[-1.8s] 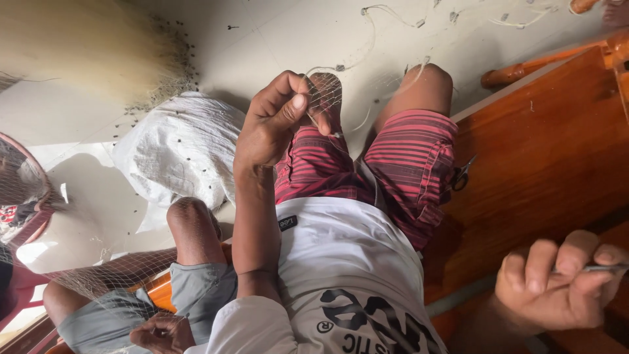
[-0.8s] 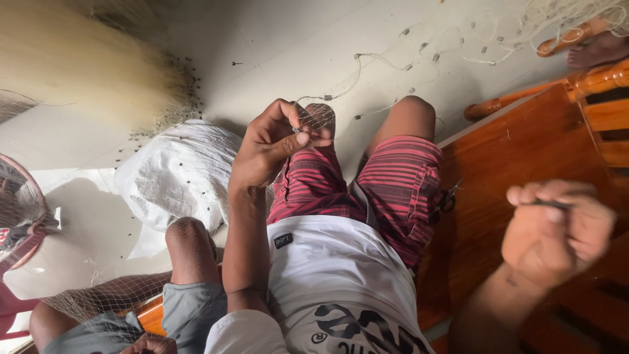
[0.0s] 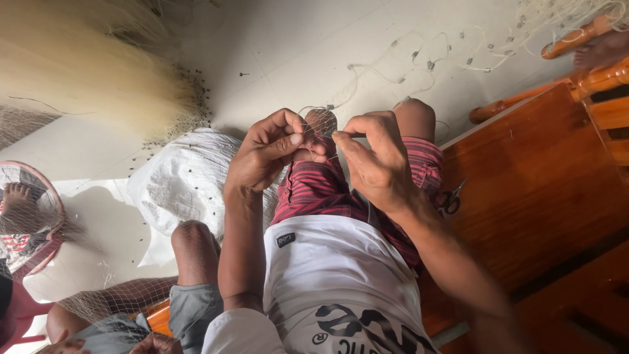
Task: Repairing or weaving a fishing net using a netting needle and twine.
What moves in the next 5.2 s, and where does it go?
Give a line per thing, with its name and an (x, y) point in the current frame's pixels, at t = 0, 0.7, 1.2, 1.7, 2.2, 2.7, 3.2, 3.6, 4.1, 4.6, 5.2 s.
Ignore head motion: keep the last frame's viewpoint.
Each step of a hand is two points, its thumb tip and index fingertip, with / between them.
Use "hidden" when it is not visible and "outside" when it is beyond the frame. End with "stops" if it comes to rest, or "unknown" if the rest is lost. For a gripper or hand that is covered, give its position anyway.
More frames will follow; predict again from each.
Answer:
clear nylon fishing net with small sinkers: (320, 126) (320, 126) (331, 124) (335, 119) (329, 118) (319, 128) (382, 136) (327, 131) (324, 137) (321, 131) (326, 134)
small dark netting needle: (352, 135) (340, 148) hidden hidden hidden hidden hidden hidden hidden (416, 212) hidden
left hand: (299, 137)/(300, 134) (308, 137)/(308, 133) (325, 138)/(325, 135) (320, 126)/(320, 123) (320, 144)/(313, 128) (317, 152)/(308, 138) (351, 145)/(347, 138) (307, 142)/(301, 136) (308, 146)/(306, 139) (311, 146)/(309, 136) (317, 155)/(310, 145)
right hand: (341, 131)/(330, 134) (340, 142)/(331, 151) (328, 157)/(318, 158) (270, 256)/(261, 257) (308, 250)/(297, 241) (343, 169)/(344, 146) (402, 212)/(399, 203) (378, 193)/(377, 178) (377, 249)/(370, 244) (406, 217)/(394, 211) (331, 203)/(330, 196)

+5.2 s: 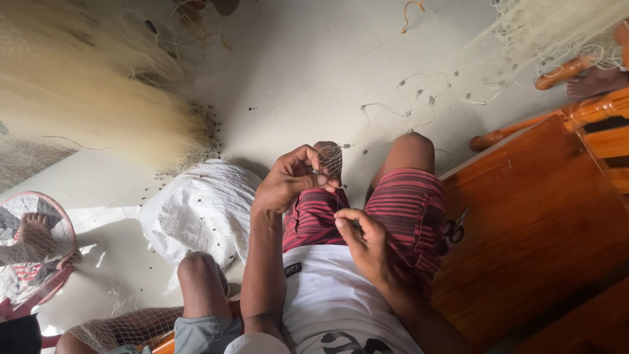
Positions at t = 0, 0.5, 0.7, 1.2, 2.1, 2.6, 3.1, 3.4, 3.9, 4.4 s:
clear nylon fishing net with small sinkers: (331, 159) (332, 161) (333, 161) (341, 169) (341, 170) (338, 170) (330, 163) (327, 160) (330, 163) (338, 177)
left hand: (323, 179)/(317, 169) (321, 179)/(317, 170) (314, 176)/(316, 169) (326, 190)/(323, 179) (324, 188)/(320, 178) (320, 186)/(316, 178) (312, 179)/(310, 171) (313, 176)/(310, 168) (316, 186)/(309, 173) (325, 211)/(312, 184)
right hand: (337, 224)/(336, 217) (335, 225)/(331, 224) (334, 227)/(329, 225) (324, 223)/(317, 224) (319, 221)/(313, 220) (319, 224)/(311, 221) (338, 229)/(330, 230) (339, 231)/(333, 233) (343, 255)/(339, 254) (294, 258)/(288, 246)

